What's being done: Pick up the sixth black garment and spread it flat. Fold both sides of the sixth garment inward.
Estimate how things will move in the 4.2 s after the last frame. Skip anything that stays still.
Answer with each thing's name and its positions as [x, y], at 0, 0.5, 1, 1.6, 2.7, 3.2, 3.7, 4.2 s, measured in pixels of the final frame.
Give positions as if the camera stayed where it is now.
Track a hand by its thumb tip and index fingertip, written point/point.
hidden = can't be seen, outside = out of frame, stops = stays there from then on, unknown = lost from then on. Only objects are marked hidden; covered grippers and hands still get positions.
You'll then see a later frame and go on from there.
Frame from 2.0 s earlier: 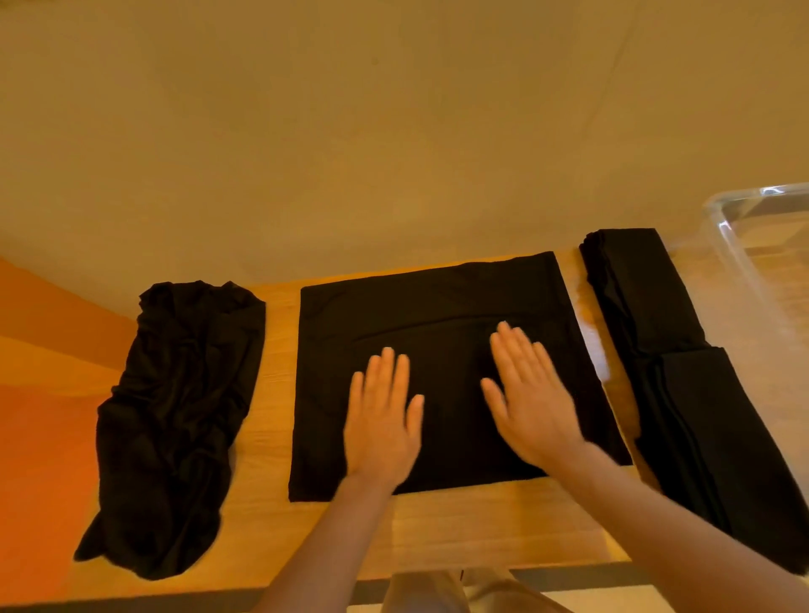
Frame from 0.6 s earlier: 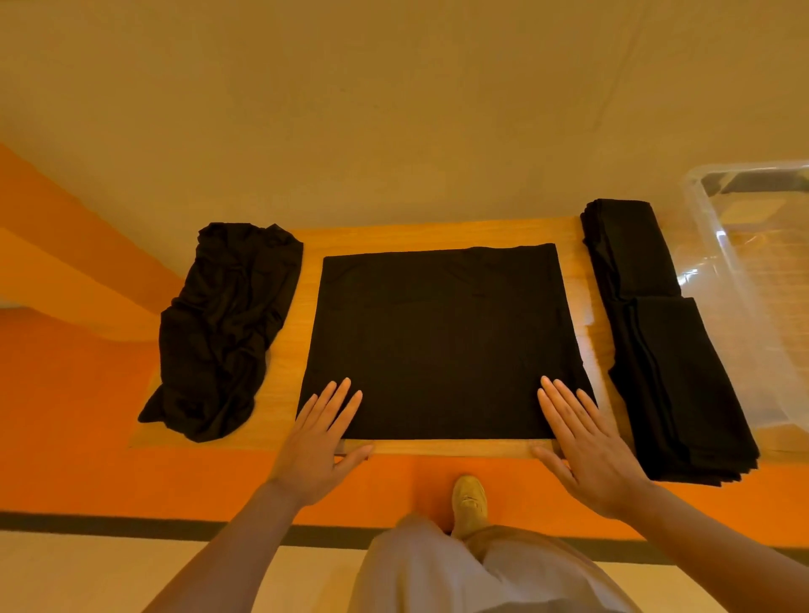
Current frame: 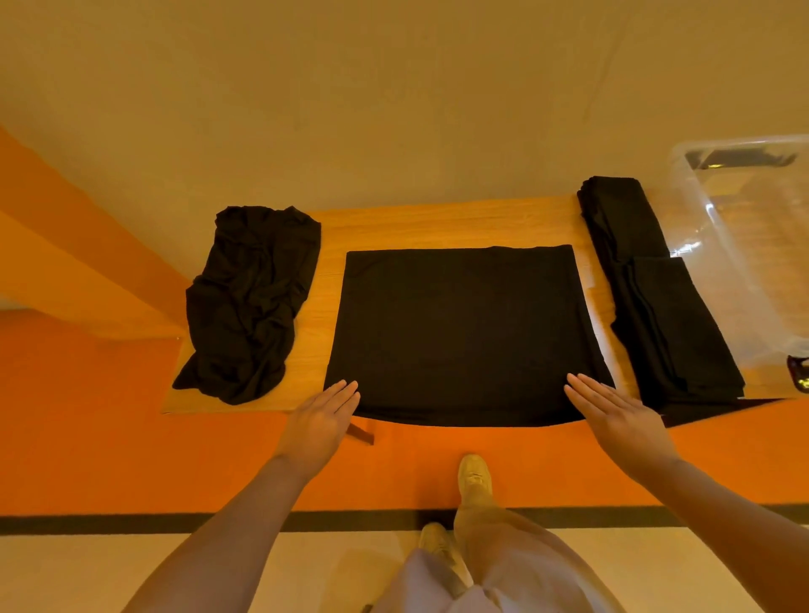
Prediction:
black garment (smooth, folded): [465, 335] [464, 321] [466, 301] [471, 249] [478, 228] [480, 250] [488, 264] [488, 250]
left hand: [332, 440]/[354, 404] [324, 368]/[331, 361] [333, 272]/[329, 268] [385, 183]/[379, 189] [497, 206]/[489, 215] [472, 232]/[479, 221] [465, 235]/[465, 230] [497, 175]/[505, 179]
right hand: [607, 431]/[575, 389] [623, 396]/[612, 379] [622, 284]/[616, 279] [567, 185]/[565, 191] [495, 218]/[482, 221] [494, 238]/[490, 235] [480, 261]/[475, 260] [499, 259]/[492, 259]

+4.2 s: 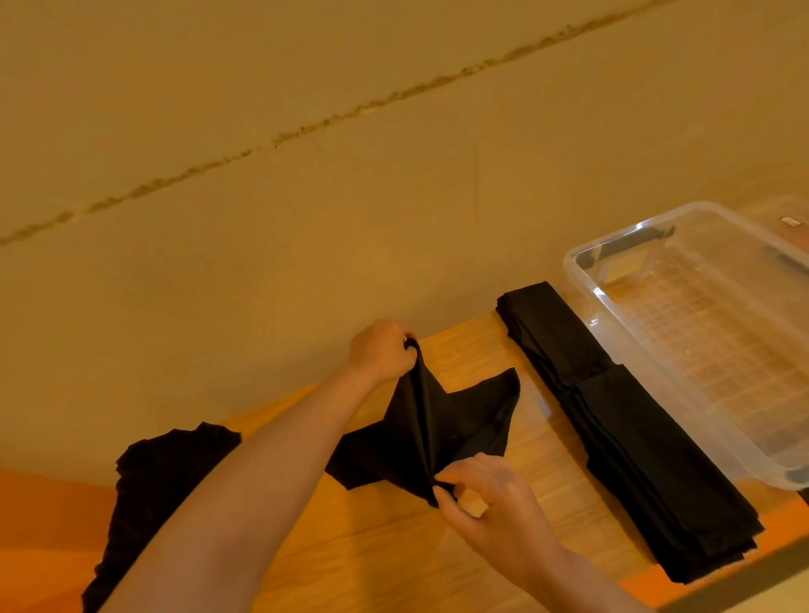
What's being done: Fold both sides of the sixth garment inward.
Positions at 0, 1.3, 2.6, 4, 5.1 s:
black garment (smooth, folded): [427, 427] [378, 387] [394, 443] [404, 473] [404, 473]
left hand: [407, 345]/[418, 342] [240, 318]/[242, 322] [362, 545]/[362, 537] [420, 529]/[390, 486] [389, 408]/[370, 379]
right hand: [433, 492]/[427, 485] [481, 246]/[464, 242] [496, 494]/[482, 487] [455, 512]/[450, 458] [384, 403]/[381, 373]

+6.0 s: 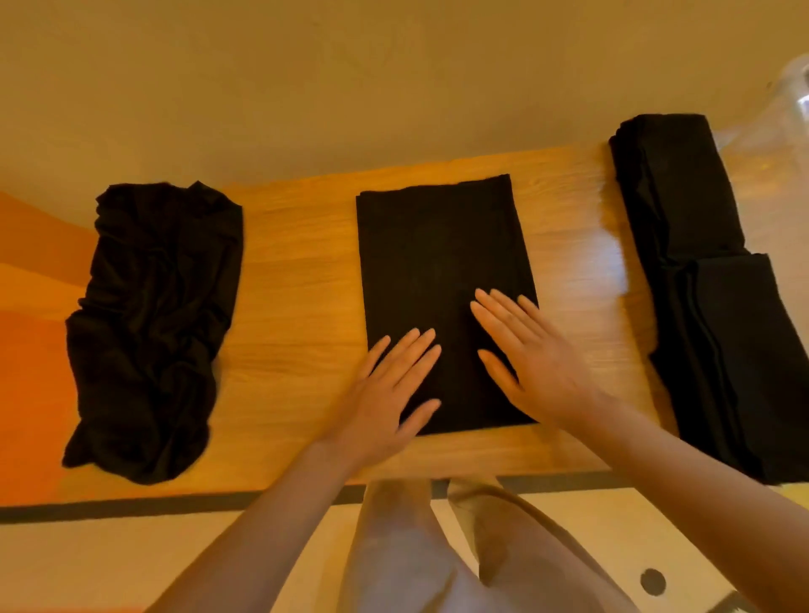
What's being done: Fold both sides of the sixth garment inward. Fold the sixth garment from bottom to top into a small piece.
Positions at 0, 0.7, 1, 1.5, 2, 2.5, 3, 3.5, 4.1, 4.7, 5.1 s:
black garment (smooth, folded): [449, 303] [462, 348] [468, 365] [471, 363] [459, 337] [457, 329] [457, 333] [460, 333] [460, 318] [465, 359] [468, 367]
left hand: [436, 394]/[435, 342] [385, 480]/[401, 453] [397, 480]/[404, 471] [380, 401]/[382, 382] [378, 345]/[372, 341] [456, 387]/[441, 344] [411, 371]/[389, 319] [380, 257]/[373, 242] [375, 246]/[376, 231] [371, 405]/[383, 395] [418, 367]/[421, 341]
right hand: [482, 348]/[474, 302] [554, 457]/[509, 424] [548, 477]/[520, 455] [565, 375]/[556, 364] [537, 330]/[544, 319] [475, 386]/[476, 340] [512, 363]/[521, 309] [511, 245]/[507, 227] [521, 230]/[517, 201] [546, 406]/[538, 390] [512, 366]/[507, 328]

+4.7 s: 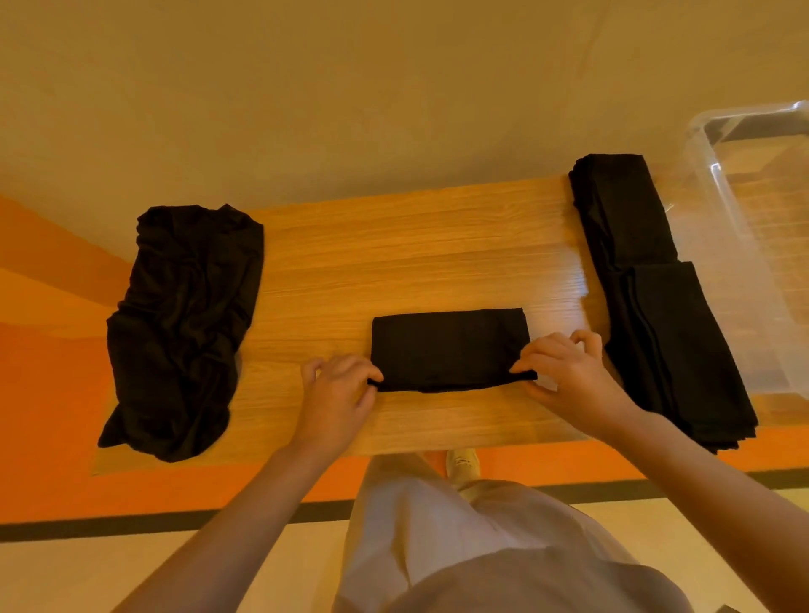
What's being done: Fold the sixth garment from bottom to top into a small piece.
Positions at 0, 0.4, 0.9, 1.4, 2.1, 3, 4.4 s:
black garment (smooth, folded): [451, 350] [454, 354] [455, 353] [454, 368] [471, 354] [635, 204] [613, 198]
left hand: [372, 390]/[383, 381] [411, 353]/[414, 334] [432, 354]/[420, 316] [397, 346]/[396, 334] [431, 311]/[429, 296] [635, 139]/[642, 122] [629, 209]/[647, 180]
right hand: [519, 390]/[512, 375] [489, 352]/[485, 324] [487, 349]/[501, 309] [496, 344]/[500, 322] [525, 374]/[556, 349] [670, 238]/[693, 244] [619, 239]/[653, 228]

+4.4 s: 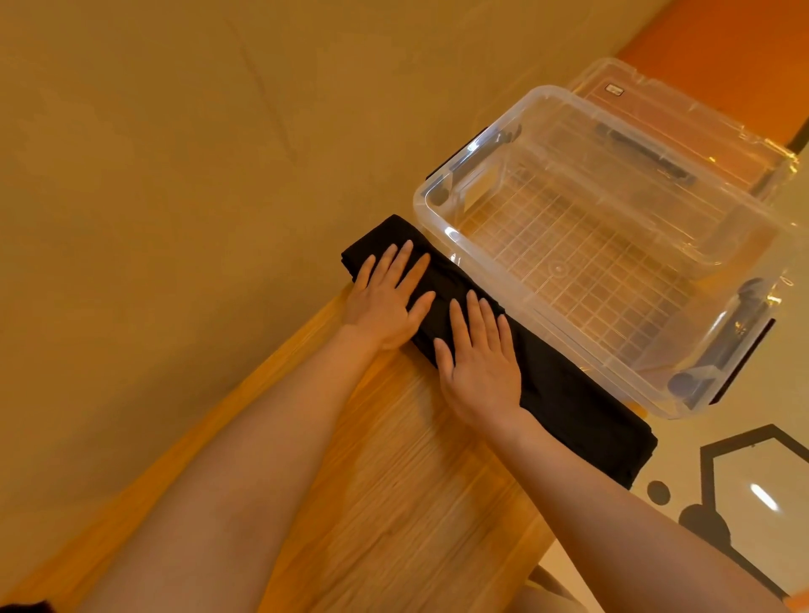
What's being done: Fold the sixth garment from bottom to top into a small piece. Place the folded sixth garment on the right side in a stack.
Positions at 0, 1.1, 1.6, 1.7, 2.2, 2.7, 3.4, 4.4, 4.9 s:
left hand: [427, 292]/[422, 252] outside/[245, 556] outside outside outside outside outside outside outside
right hand: [439, 338]/[458, 299] [317, 529]/[299, 484] outside outside outside outside outside outside outside

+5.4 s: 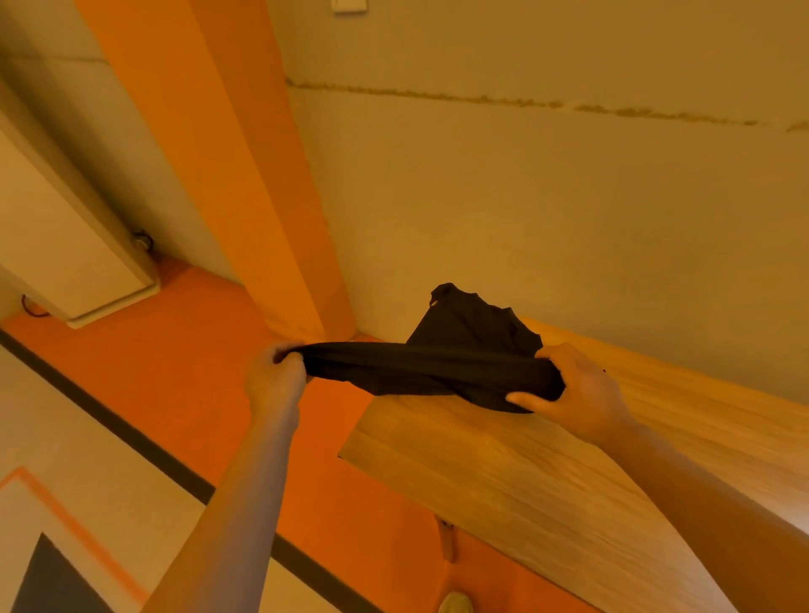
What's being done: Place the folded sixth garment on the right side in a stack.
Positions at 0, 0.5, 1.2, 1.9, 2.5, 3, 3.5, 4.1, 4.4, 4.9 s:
black garment (crumpled): [430, 370] [464, 363] [460, 379] [471, 392] [461, 401] [461, 418] [475, 415] [473, 409] stops
left hand: [293, 355]/[301, 344] [340, 310]/[348, 300] [310, 323]/[325, 317] [306, 372]/[314, 376] [310, 342]/[309, 343] [332, 326]/[340, 320] [344, 369]/[338, 378] [340, 354]/[343, 356] [332, 349]/[346, 343] [335, 367]/[339, 363]
right hand: [513, 389]/[531, 361] [579, 326]/[562, 338] [593, 361]/[590, 330] [627, 332]/[616, 337] [604, 374]/[588, 372] [565, 409]/[571, 415] [654, 362]/[634, 364] [650, 360]/[634, 365] [636, 357]/[623, 363] [640, 365]/[623, 357]

